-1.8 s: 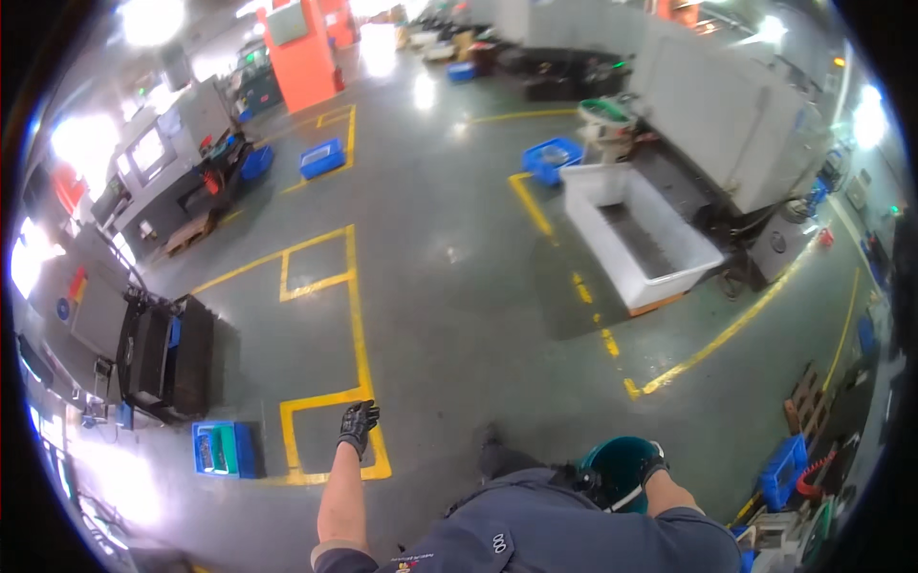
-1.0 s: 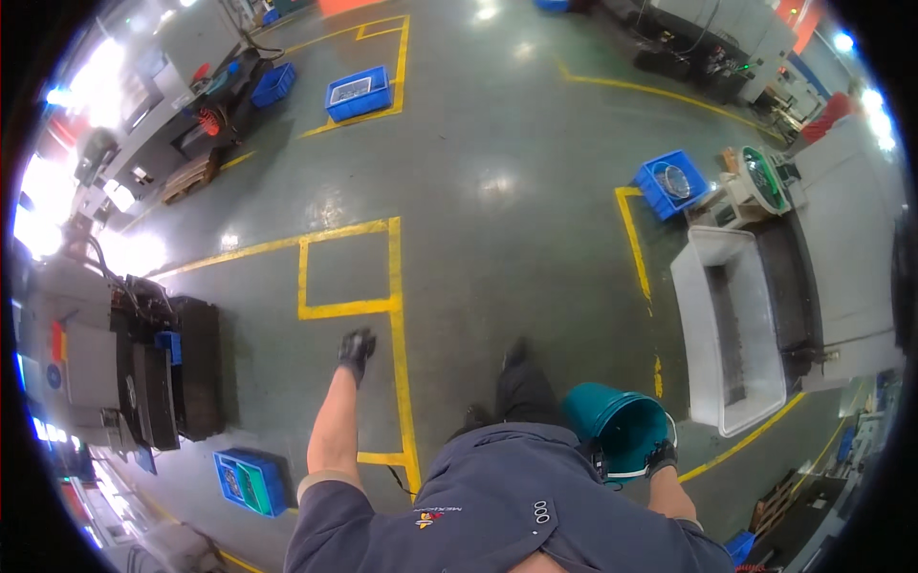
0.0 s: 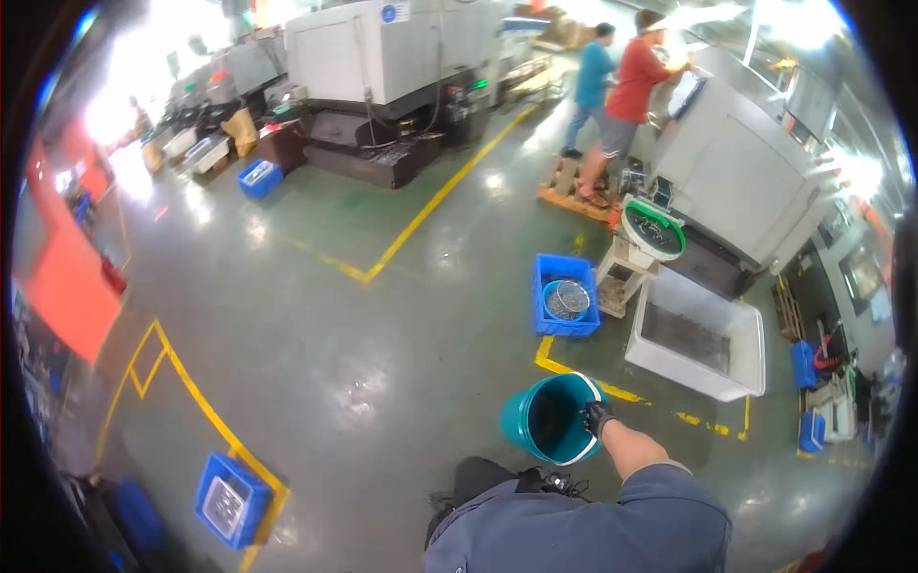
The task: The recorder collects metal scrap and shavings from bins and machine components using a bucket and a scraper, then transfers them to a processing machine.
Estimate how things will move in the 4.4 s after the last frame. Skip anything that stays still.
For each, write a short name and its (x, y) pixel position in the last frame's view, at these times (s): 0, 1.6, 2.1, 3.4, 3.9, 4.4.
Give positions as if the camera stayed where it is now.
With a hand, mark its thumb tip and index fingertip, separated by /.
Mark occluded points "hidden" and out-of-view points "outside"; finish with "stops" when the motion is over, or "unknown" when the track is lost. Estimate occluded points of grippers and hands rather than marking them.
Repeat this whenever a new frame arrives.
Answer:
teal bucket with white handle: (554, 418) (283, 246) (252, 213) (197, 187) (187, 185) (166, 179)
left hand: (316, 533)/(318, 525) (163, 271)/(165, 274) (167, 299)/(167, 297) (127, 234)/(128, 233) (130, 223)/(131, 225) (125, 222)/(125, 222)
right hand: (591, 402)/(587, 407) (293, 219)/(293, 232) (259, 196)/(260, 201) (206, 170)/(200, 174) (193, 173)/(190, 176) (170, 167)/(171, 172)

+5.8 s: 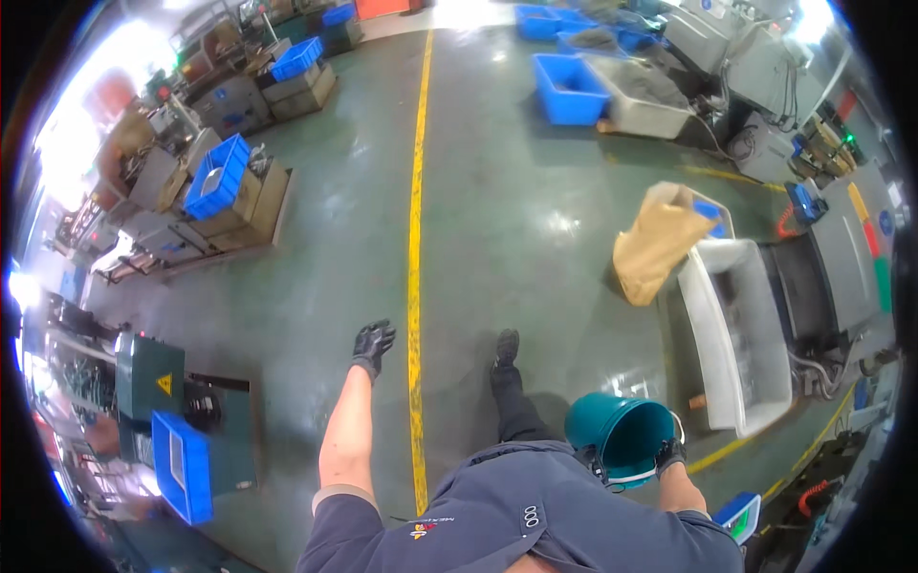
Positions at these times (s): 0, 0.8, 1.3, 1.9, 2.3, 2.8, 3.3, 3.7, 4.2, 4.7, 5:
teal bucket with white handle: (625, 440) (572, 219) (540, 148) (521, 76) (517, 73) (509, 37) (508, 26) (508, 22) (514, 11) (507, 7) outside
left hand: (383, 325)/(388, 321) (356, 222)/(357, 225) (402, 83)/(406, 87) (390, 80)/(391, 80) (422, 21)/(424, 25) (410, 42)/(411, 43) (435, 2)/(437, 3) outside (445, 3)/(446, 3) outside outside
right hand: (676, 439)/(667, 437) (606, 205)/(599, 211) (566, 137)/(562, 143) (542, 67)/(538, 70) (539, 62)/(536, 69) (522, 31)/(521, 34) (522, 19)/(520, 22) (516, 19)/(515, 23) (520, 6)/(517, 7) (519, 4)/(517, 4) outside

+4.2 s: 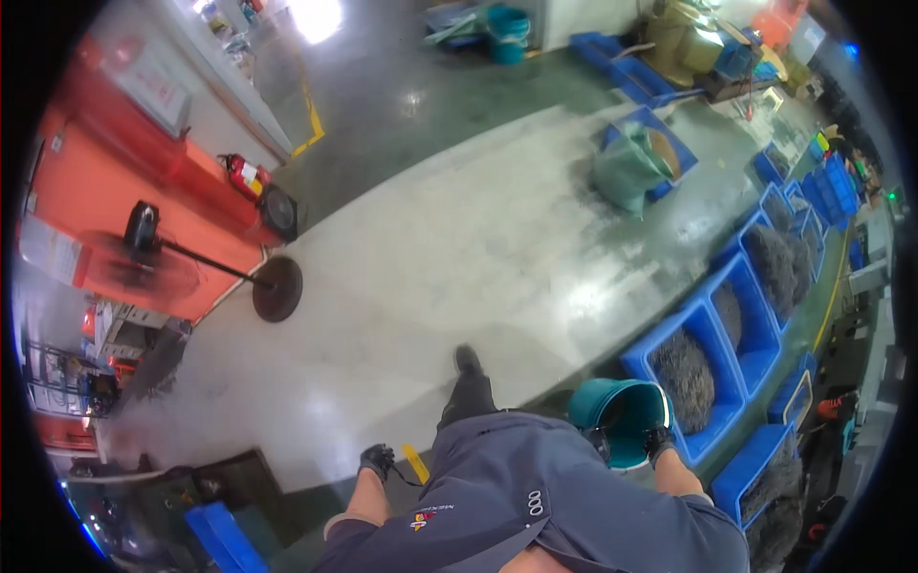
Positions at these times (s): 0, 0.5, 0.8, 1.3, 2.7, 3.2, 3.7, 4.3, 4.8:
teal bucket with white handle: (621, 421) (554, 329) (557, 240) (533, 73) (548, 62) (563, 68) (569, 54) stops
left hand: (368, 447)/(371, 448) (356, 179)/(361, 183) (346, 178)/(349, 180) (470, 41)/(476, 48) (540, 59)/(542, 62) (545, 57)/(544, 63) (558, 48)/(557, 53) (670, 46)/(672, 46) (683, 23)/(681, 20)
right hand: (645, 416)/(638, 424) (600, 324)/(595, 328) (573, 227)/(571, 235) (547, 59)/(546, 68) (630, 120)/(623, 119) (660, 113)/(652, 115) (661, 131)/(665, 139) (707, 136)/(705, 139) (699, 61)/(697, 63)

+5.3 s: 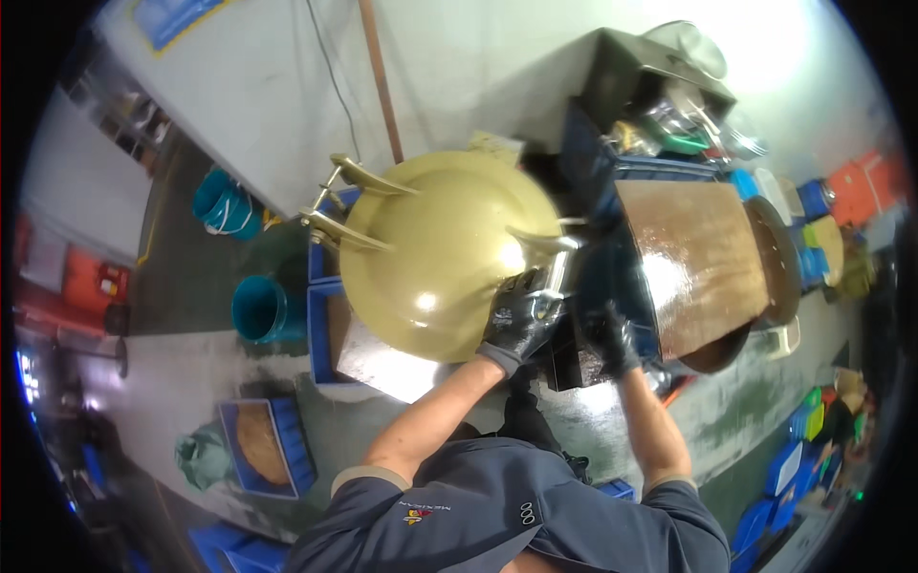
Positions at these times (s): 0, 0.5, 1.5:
left hand: (553, 302)/(545, 275) (556, 282)/(547, 262) (552, 286)/(541, 259)
right hand: (602, 309)/(594, 313) (499, 145)/(492, 154) (496, 126)/(493, 127)

